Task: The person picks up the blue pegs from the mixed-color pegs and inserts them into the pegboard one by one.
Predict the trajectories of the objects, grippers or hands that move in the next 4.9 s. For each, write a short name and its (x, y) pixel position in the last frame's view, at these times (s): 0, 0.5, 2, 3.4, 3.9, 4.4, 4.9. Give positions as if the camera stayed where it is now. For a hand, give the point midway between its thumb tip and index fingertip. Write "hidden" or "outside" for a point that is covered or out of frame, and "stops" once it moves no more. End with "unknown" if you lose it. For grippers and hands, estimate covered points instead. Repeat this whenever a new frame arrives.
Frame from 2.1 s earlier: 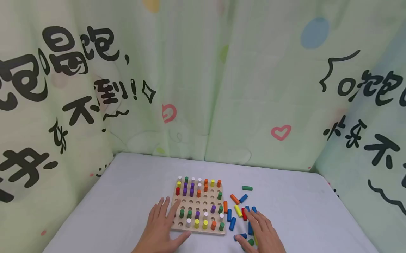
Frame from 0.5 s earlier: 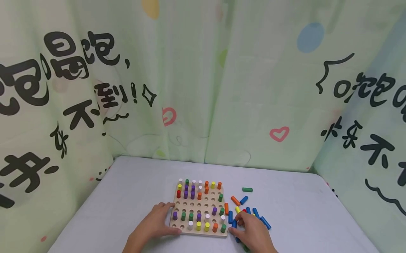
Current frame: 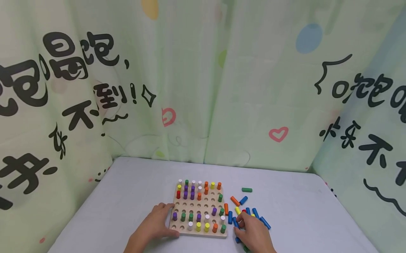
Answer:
blue wooden peg: (236, 222) (239, 221) (204, 207) (187, 201) (182, 203) (178, 203) (177, 202)
right hand: (239, 224) (245, 222) (211, 207) (196, 200) (190, 198) (187, 196) (184, 196)

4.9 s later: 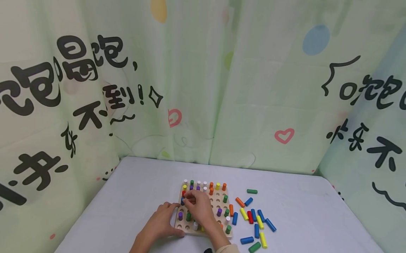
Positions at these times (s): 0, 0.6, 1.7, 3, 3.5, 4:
right hand: (190, 196) (193, 199) (209, 208) (236, 211) (239, 215) (239, 217)

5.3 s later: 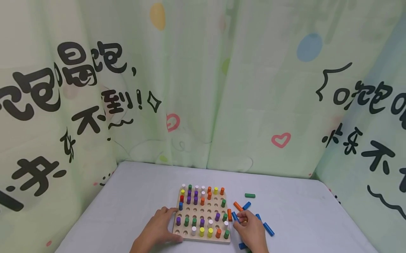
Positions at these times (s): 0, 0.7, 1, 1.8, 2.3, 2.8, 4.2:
blue wooden peg: (235, 217) (226, 210) (220, 209) (205, 210) (199, 210) (194, 209) (188, 206)
right hand: (241, 217) (233, 209) (227, 206) (212, 206) (207, 207) (203, 207) (195, 202)

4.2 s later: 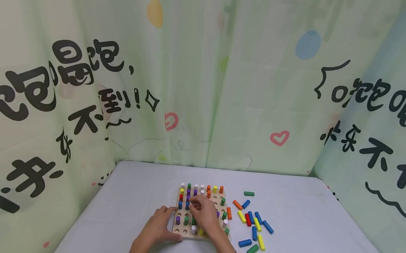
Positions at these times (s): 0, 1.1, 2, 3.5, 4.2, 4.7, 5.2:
right hand: (195, 201) (202, 208) (211, 216) (232, 219) (245, 226) (248, 234) (249, 237)

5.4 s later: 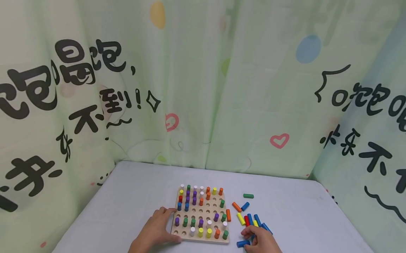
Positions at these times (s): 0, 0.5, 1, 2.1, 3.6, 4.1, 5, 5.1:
blue wooden peg: (243, 243) (241, 241) (239, 235) (228, 220) (211, 213) (207, 210) (201, 210) (200, 209)
right hand: (246, 239) (243, 238) (242, 233) (233, 218) (216, 211) (212, 209) (208, 207) (206, 206)

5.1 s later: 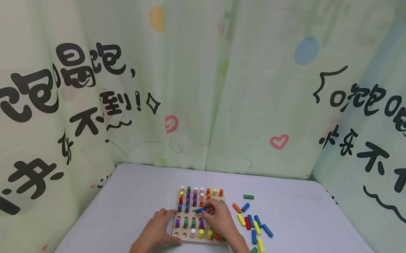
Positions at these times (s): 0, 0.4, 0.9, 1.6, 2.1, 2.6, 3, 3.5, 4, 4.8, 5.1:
right hand: (207, 207) (204, 206) (201, 204) (203, 206) (206, 210) (211, 215) (216, 220) (222, 224) (229, 227) (248, 230) (253, 230)

